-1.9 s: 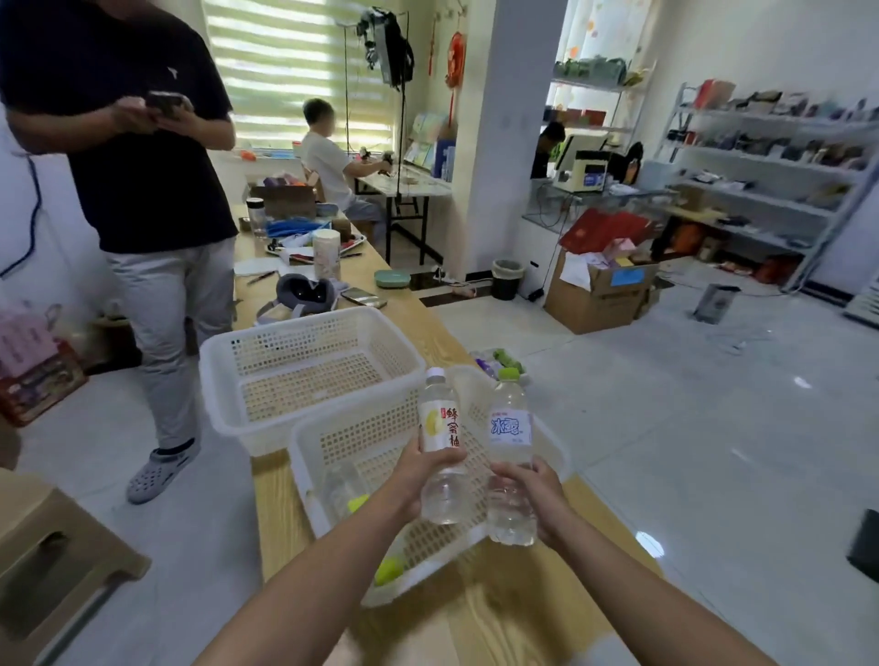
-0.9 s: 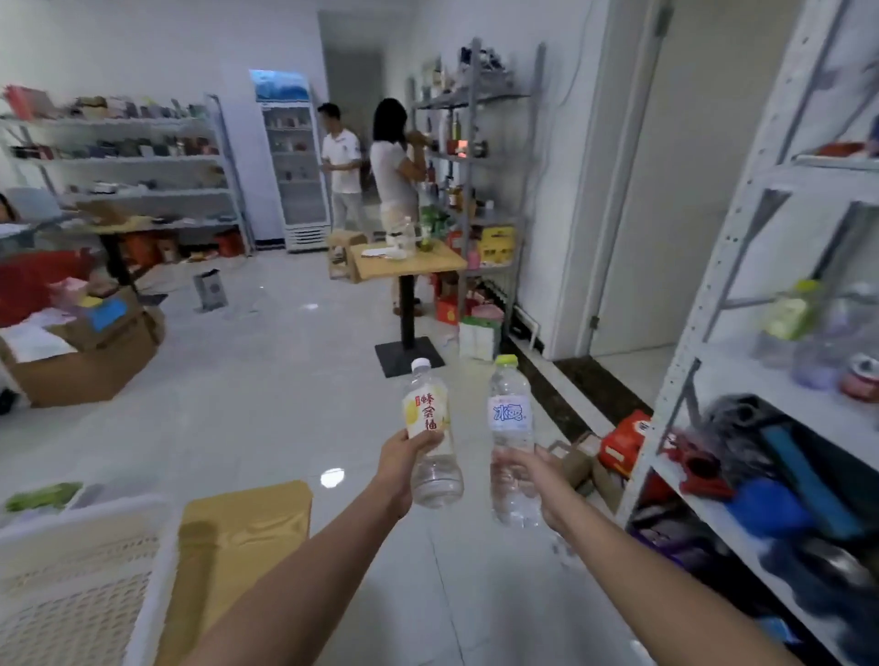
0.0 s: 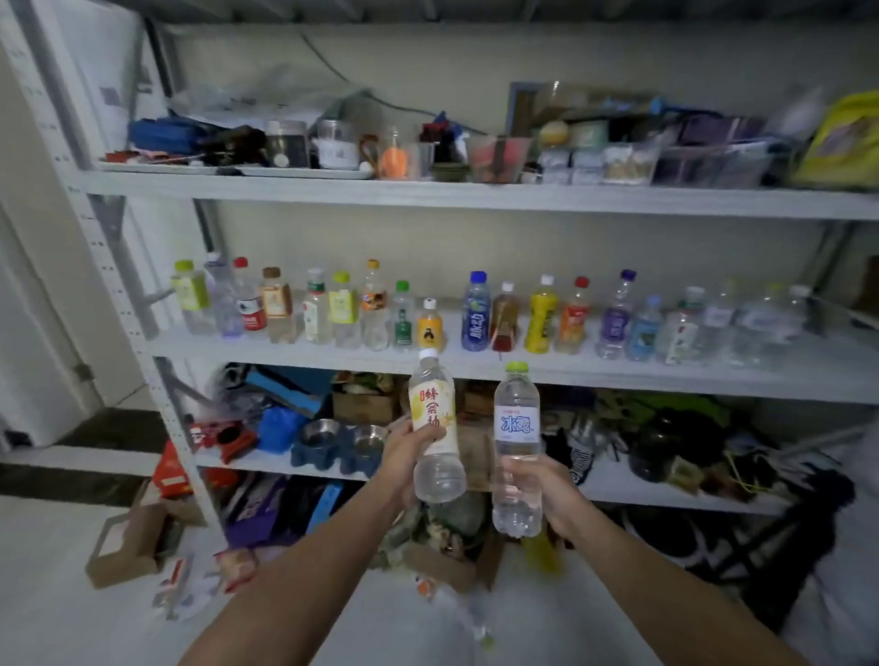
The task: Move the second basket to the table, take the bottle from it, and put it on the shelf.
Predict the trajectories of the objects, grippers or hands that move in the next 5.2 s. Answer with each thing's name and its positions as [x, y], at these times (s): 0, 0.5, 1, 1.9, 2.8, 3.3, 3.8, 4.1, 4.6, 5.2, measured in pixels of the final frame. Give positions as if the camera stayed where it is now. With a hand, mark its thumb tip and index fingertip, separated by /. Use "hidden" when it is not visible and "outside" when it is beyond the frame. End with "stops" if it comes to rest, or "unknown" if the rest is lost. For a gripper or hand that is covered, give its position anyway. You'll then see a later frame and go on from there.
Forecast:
white-capped bottle with cream and yellow label: [434, 426] [635, 412] [720, 401] [789, 375] [864, 329] [846, 328] [846, 332] [835, 334] [828, 330] [833, 325]
green-capped water bottle with pale blue label: [516, 448] [739, 454] [821, 445] [858, 396] outside outside outside outside [878, 320] [876, 320]
left hand: [444, 437]/[440, 429] [642, 429]/[632, 414] [724, 427]/[717, 406] [792, 402]/[793, 381] [860, 359]/[849, 335] [847, 353]/[827, 332] [850, 360]/[824, 341] [838, 367]/[804, 347] [821, 361]/[802, 348] [850, 364]/[790, 342]
right hand: [496, 473]/[501, 460] [702, 474]/[701, 476] [782, 464]/[789, 465] [827, 423]/[831, 425] [866, 352]/[864, 343] [860, 348]/[854, 341] [855, 359]/[857, 346] [858, 364]/[863, 345] [844, 364]/[851, 351] [851, 367]/[856, 361]

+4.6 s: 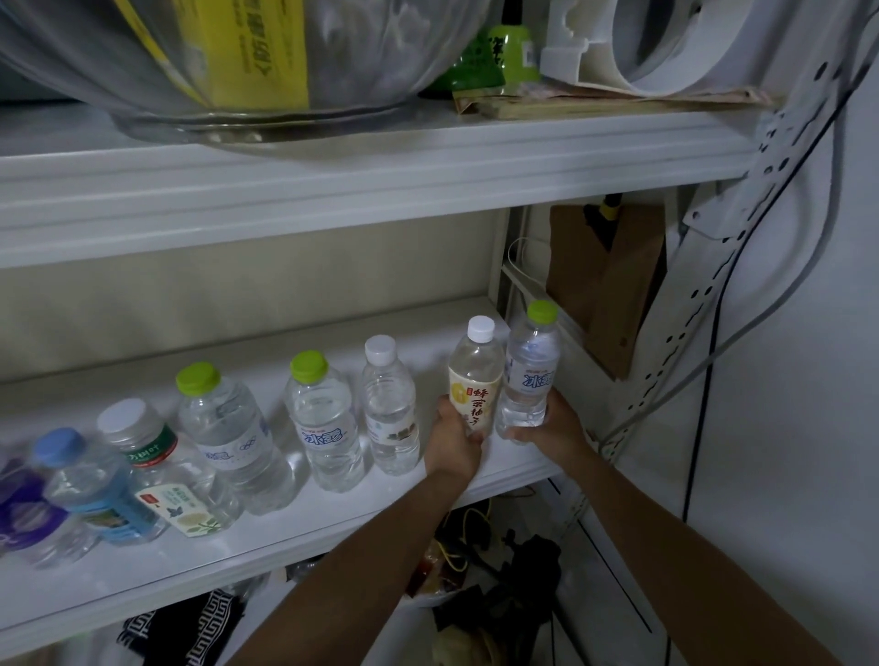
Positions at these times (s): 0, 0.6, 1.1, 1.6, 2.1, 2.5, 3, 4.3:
green-capped water bottle with pale blue label: [530, 368] [527, 369] [503, 385] hidden hidden hidden hidden hidden
left hand: [476, 431]/[454, 405] [505, 444]/[434, 401] [358, 600]/[347, 504] outside unknown
right hand: [504, 433]/[521, 394] [511, 441]/[527, 413] [357, 592]/[431, 492] outside unknown

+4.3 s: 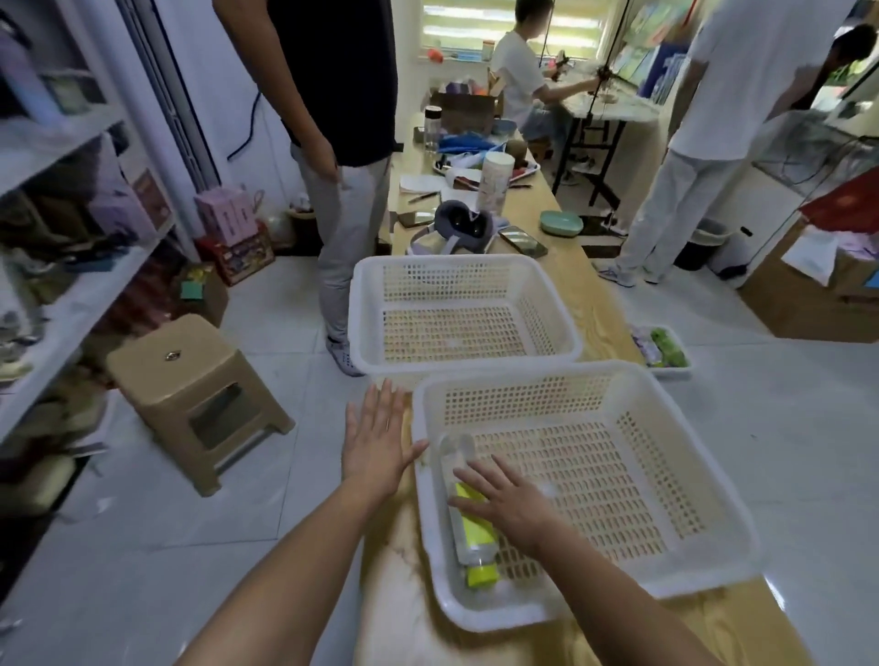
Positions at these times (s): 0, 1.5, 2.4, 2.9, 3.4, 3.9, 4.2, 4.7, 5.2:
jasmine tea bottle with yellow-green label and cap: [470, 514] outside hidden hidden hidden hidden hidden hidden hidden
left hand: [430, 435]/[396, 383] outside/[726, 531] unknown
right hand: [497, 527]/[461, 515] outside unknown

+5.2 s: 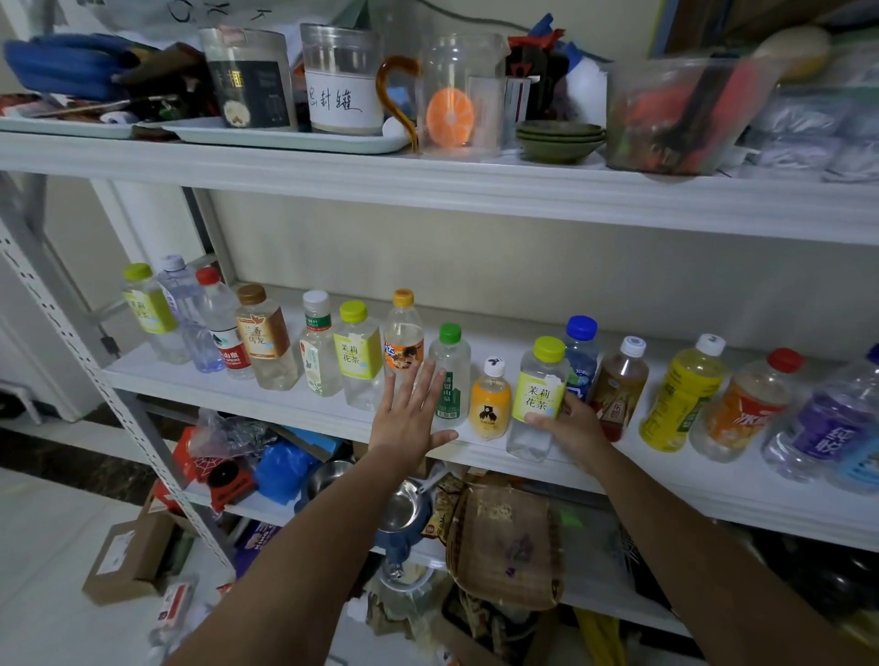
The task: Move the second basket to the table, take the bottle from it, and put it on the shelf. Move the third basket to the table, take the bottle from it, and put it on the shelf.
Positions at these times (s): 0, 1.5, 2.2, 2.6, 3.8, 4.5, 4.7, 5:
left hand: [458, 424]/[437, 363] [435, 503]/[403, 438] outside outside unknown
right hand: [524, 421]/[536, 399] [496, 546]/[520, 475] outside/[62, 556] outside unknown

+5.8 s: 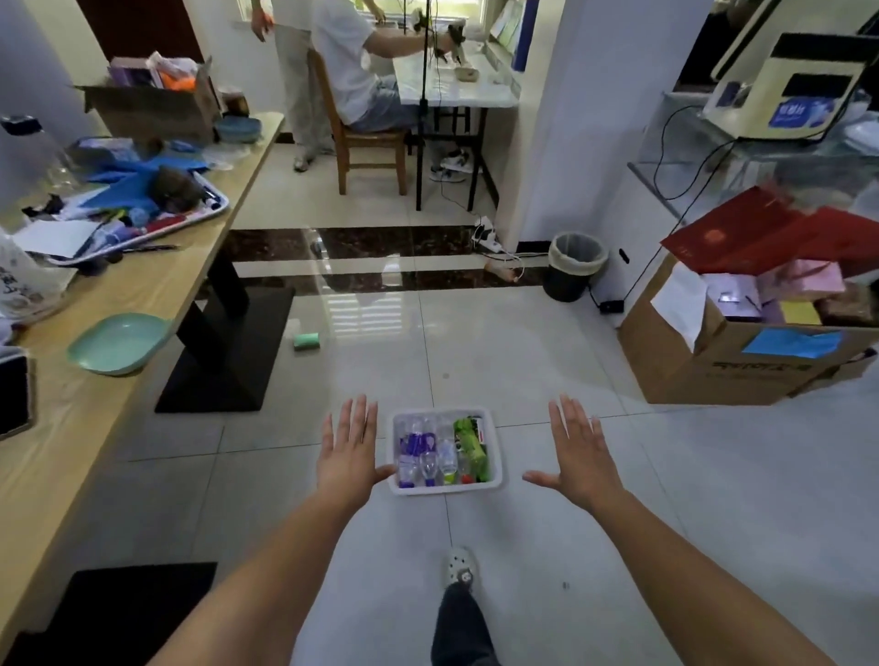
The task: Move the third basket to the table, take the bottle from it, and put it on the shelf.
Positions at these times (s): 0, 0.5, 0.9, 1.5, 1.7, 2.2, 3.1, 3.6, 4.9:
small white basket of bottles: [444, 450] [444, 450] [444, 450] [443, 454] [444, 463] [451, 446] [452, 585] outside hidden
left hand: [396, 457]/[366, 397] [406, 426]/[386, 384] [400, 459]/[380, 431] [410, 457]/[385, 428] [410, 462]/[382, 443] [404, 444]/[374, 434] [334, 633]/[300, 560] outside unknown
right hand: [520, 465]/[559, 394] [501, 454]/[512, 398] [477, 458]/[502, 429] [475, 431]/[493, 442] [482, 439]/[493, 447] [496, 424]/[507, 429] [558, 524]/[583, 532] outside unknown

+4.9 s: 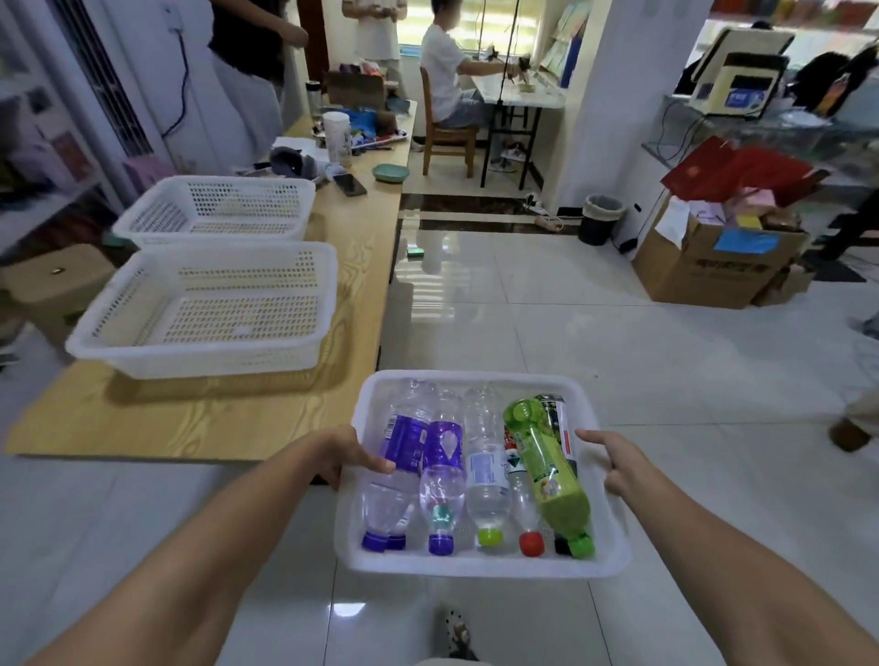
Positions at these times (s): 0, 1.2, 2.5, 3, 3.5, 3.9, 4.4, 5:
small white basket of bottles: [479, 471] [257, 427] [236, 336] stops
clear bottle with purple label and cap: [398, 464] [398, 464] [398, 464] [398, 464] [398, 464] [194, 346] [177, 331] [175, 282]
green tea bottle: [548, 472] [548, 472] [548, 472] [548, 472] [372, 377] [371, 374] [406, 356] [393, 321]
left hand: [396, 476]/[371, 458] [120, 424]/[115, 431] [147, 305]/[142, 289] [148, 306]/[181, 281] [128, 332]/[165, 289] [153, 289]/[190, 272] [114, 291]/[131, 274] [107, 280]/[95, 255]
right hand: [566, 432]/[588, 444] [337, 372]/[364, 375] [304, 331]/[339, 321] [284, 319]/[250, 306] [315, 353]/[294, 313] [299, 321]/[285, 307] [329, 334]/[332, 303] [257, 290]/[288, 309]

